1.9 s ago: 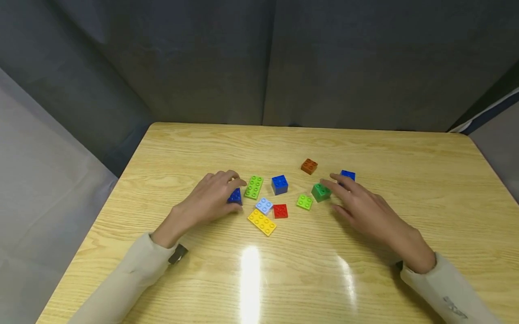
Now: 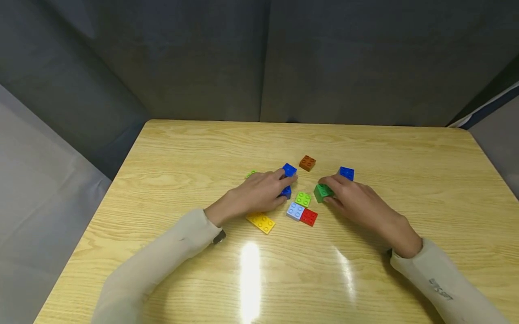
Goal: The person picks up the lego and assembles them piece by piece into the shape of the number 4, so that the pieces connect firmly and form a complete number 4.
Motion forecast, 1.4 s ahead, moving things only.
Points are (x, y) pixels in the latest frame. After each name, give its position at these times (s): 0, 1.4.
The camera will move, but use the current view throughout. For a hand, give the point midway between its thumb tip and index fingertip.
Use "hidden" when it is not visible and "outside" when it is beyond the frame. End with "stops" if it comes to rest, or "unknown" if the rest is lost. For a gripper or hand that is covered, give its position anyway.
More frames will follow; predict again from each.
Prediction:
blue square brick: (285, 192) (276, 186)
blue square brick: (289, 172) (277, 164)
left hand: (299, 186) (288, 185)
right hand: (328, 191) (320, 175)

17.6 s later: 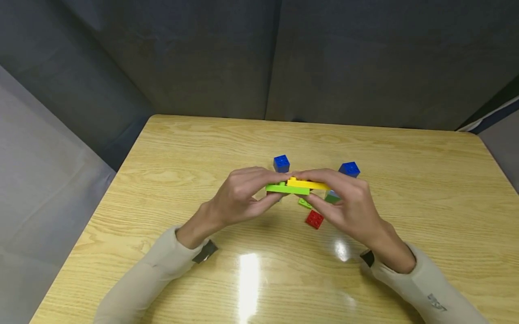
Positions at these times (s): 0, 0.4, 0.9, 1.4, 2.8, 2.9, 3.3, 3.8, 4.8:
red square brick: (314, 220) (314, 220) (314, 220) (314, 220) (310, 198) (314, 190) (313, 186) (307, 191) (324, 175)
long lime green brick: (288, 189) (289, 184) (276, 178) (273, 175) (275, 176) (276, 177) (280, 183) (278, 187) (291, 171)
long yellow brick: (308, 184) (310, 180) (296, 168) (294, 164) (295, 166) (296, 168) (301, 177) (297, 181) (314, 167)
left hand: (295, 186) (299, 183) (287, 174) (287, 171) (289, 173) (290, 174) (294, 180) (302, 188) (293, 168)
right hand: (307, 185) (305, 182) (313, 176) (316, 202) (315, 200) (320, 192) (320, 181) (313, 187) (326, 172)

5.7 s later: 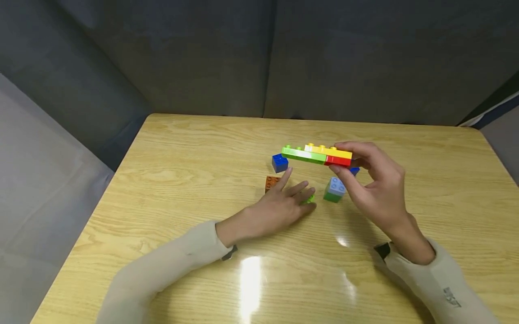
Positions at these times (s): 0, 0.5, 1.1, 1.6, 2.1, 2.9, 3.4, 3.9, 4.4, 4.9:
red square brick: (338, 161) (338, 162) (344, 159) (348, 153) (343, 158) (341, 160) (337, 164) stops
lime green square brick: (309, 199) (308, 197) (307, 195) (296, 173) (290, 164) (278, 149) (284, 148) (291, 155) (288, 155) (294, 156)
long lime green brick: (304, 155) (304, 156) (309, 152) (314, 145) (309, 153) (306, 157) (302, 162) (301, 166) stops
long yellow brick: (328, 151) (328, 152) (334, 148) (340, 142) (333, 148) (329, 151) (326, 156) stops
left hand: (309, 207) (307, 210) (320, 196) (307, 178) (297, 168) (287, 151) (293, 148) (303, 159) (294, 150) (301, 161)
right hand: (342, 158) (341, 158) (345, 156) (350, 150) (344, 154) (341, 156) (340, 161) stops

